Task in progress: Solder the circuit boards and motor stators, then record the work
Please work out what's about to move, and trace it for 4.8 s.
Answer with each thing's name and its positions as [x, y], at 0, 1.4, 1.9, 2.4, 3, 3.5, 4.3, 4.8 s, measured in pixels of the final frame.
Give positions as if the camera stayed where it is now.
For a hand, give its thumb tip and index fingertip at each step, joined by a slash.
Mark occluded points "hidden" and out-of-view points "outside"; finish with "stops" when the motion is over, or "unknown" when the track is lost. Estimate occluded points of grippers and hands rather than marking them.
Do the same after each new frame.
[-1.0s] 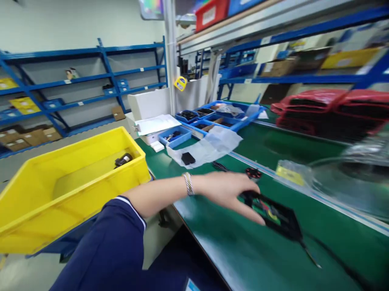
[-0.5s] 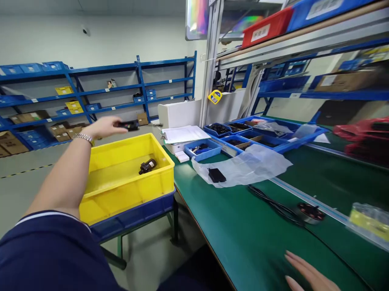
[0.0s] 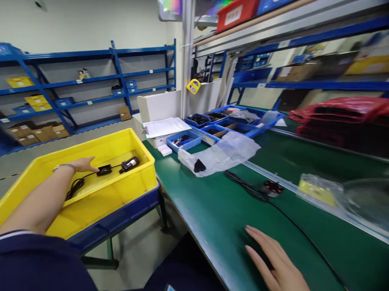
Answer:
bundled black cable: [252, 190] hidden hidden [228, 204] [295, 260] outside stops
copper-wound motor stator: [272, 188] [272, 188] [272, 188] [272, 188] [272, 188] [272, 188] outside outside

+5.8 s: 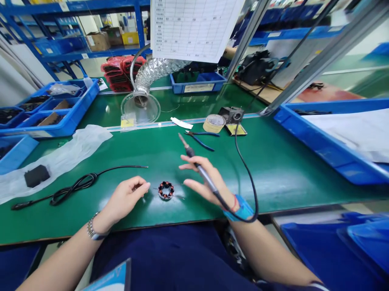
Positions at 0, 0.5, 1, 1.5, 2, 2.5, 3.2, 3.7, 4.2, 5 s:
soldering iron: [202, 171] [190, 189] [206, 147] [205, 167] [201, 173] [194, 184] [193, 187] [209, 186] [208, 196] [216, 193]
blue-handled cutting pliers: [199, 137] [199, 137] [196, 138] [195, 161] [191, 166] [183, 178] [182, 180] [197, 179] [195, 191] [203, 184]
left hand: [150, 184]/[147, 193] [151, 178]/[150, 186] [157, 186]/[155, 187] [164, 177]/[162, 177] [166, 177]/[166, 177] [165, 178]/[166, 178] [166, 177]/[165, 177] [165, 186]/[166, 184] [178, 186]/[178, 189] [178, 184]/[175, 184]
right hand: [184, 181]/[187, 161] [175, 201]/[176, 178] [206, 148]/[196, 140] [194, 172]/[201, 158] [197, 175]/[192, 167] [194, 183]/[184, 180] [191, 181]/[183, 180] [202, 188]/[197, 181] [202, 199]/[196, 192] [204, 194]/[202, 185]

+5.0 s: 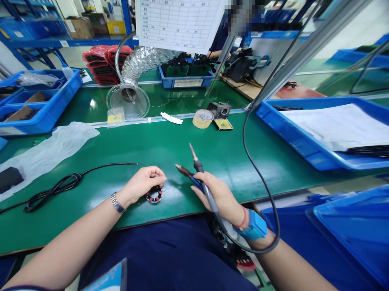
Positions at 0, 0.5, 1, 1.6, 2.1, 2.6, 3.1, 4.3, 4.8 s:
soldering iron: [205, 185] [205, 201] [203, 202] [215, 169] [172, 187] [177, 194] [189, 181] [176, 187] [176, 187]
blue-handled cutting pliers: [193, 178] [191, 194] [190, 195] [205, 163] [211, 165] stops
left hand: [168, 179]/[165, 180] [174, 189]/[172, 191] [173, 189]/[170, 189] [146, 181]/[144, 186] [142, 196]/[138, 204] [154, 200]/[151, 181] [159, 180]/[156, 187] [161, 187]/[159, 195] [135, 162]/[136, 162]
right hand: [194, 187]/[191, 179] [197, 202]/[192, 194] [196, 200]/[191, 196] [200, 173]/[204, 163] [157, 199]/[161, 180] [161, 200]/[168, 182] [171, 189]/[180, 172] [159, 196]/[167, 178] [159, 194]/[166, 177]

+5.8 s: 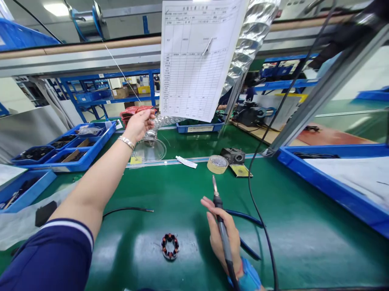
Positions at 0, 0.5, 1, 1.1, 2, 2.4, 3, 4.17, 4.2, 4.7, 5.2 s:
bundled black cable: [112, 212] [112, 212] [112, 212] [112, 212] [68, 238] [73, 246] [70, 249] [65, 245] [65, 245] [70, 241] [69, 241]
copper-wound motor stator: [170, 247] [170, 247] [170, 247] [170, 247] [170, 247] [169, 252] [170, 251] [165, 248] stops
soldering iron: [223, 230] [209, 238] [204, 265] [192, 268] [209, 254] [168, 262] [171, 260] [179, 256] [181, 257] [190, 267] [182, 262]
thin silver solder wire: [131, 89] [126, 173] [117, 222] [148, 243] [103, 205] [104, 218] [116, 209] [112, 208] [111, 207] [119, 209] [118, 209]
left hand: [149, 111]/[153, 111] [141, 190]/[145, 194] [104, 216]/[99, 206] [131, 235]/[132, 226] [124, 230]/[121, 244] [131, 261]/[134, 264] [145, 254]/[147, 263] [141, 242]/[139, 252] [141, 241]/[139, 250] [145, 243]/[144, 252] [146, 243]/[145, 252]
right hand: [209, 215]/[209, 210] [188, 224]/[189, 221] [181, 244]/[178, 245] [171, 251]/[165, 253] [186, 236]/[187, 229] [151, 258]/[147, 247] [153, 255]/[151, 242] [161, 242]/[156, 240] [164, 240]/[158, 240] [174, 259]/[165, 257] [169, 256]/[161, 256]

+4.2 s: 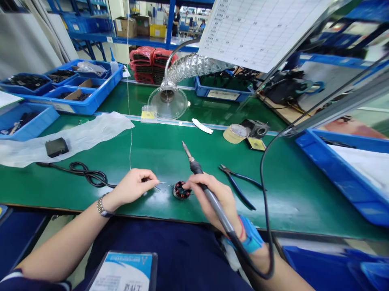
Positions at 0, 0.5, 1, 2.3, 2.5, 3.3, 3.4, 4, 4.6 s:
soldering iron: [210, 198] [226, 206] [217, 202] [213, 201] [213, 200] [220, 196] [220, 197] [182, 201] [189, 194]
thin silver solder wire: [130, 150] [136, 154] [135, 154] [136, 155] [136, 155] [136, 154] [136, 154] [132, 151] [138, 151]
left hand: [161, 183]/[157, 189] [163, 185]/[160, 191] [163, 185]/[162, 191] [164, 185]/[163, 190] [163, 185]/[162, 190] [164, 184]/[163, 190] [164, 184]/[163, 190] [160, 180]/[159, 187] [167, 188]/[169, 193]
right hand: [190, 184]/[185, 183] [203, 198]/[196, 196] [199, 196]/[191, 195] [195, 196]/[187, 194] [195, 195]/[188, 194] [199, 188]/[195, 176] [199, 187]/[194, 178] [170, 191]/[162, 187] [171, 188]/[169, 176]

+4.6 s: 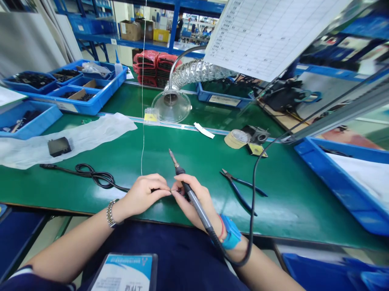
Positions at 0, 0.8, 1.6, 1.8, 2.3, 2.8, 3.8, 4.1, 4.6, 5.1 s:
bundled black cable: [95, 175] [106, 180] [119, 184] [122, 183] stops
copper-wound motor stator: [182, 191] [189, 196] stops
soldering iron: [193, 199] [213, 201] [225, 211] [219, 209] [209, 206] [274, 243] [266, 235] [269, 236] [275, 236] [271, 232]
thin silver solder wire: [142, 154] [151, 151] [161, 153] [161, 153] [163, 153] stops
left hand: [171, 192]/[172, 197] [179, 189]/[175, 197] [190, 192]/[186, 199] stops
right hand: [175, 192]/[173, 179] [188, 195]/[194, 177] [204, 201]/[209, 190] [199, 198]/[202, 188] [198, 198]/[194, 185] [246, 227]/[239, 218] [237, 222]/[230, 214] [240, 221]/[232, 214] [245, 221]/[239, 213] [242, 216]/[242, 204]

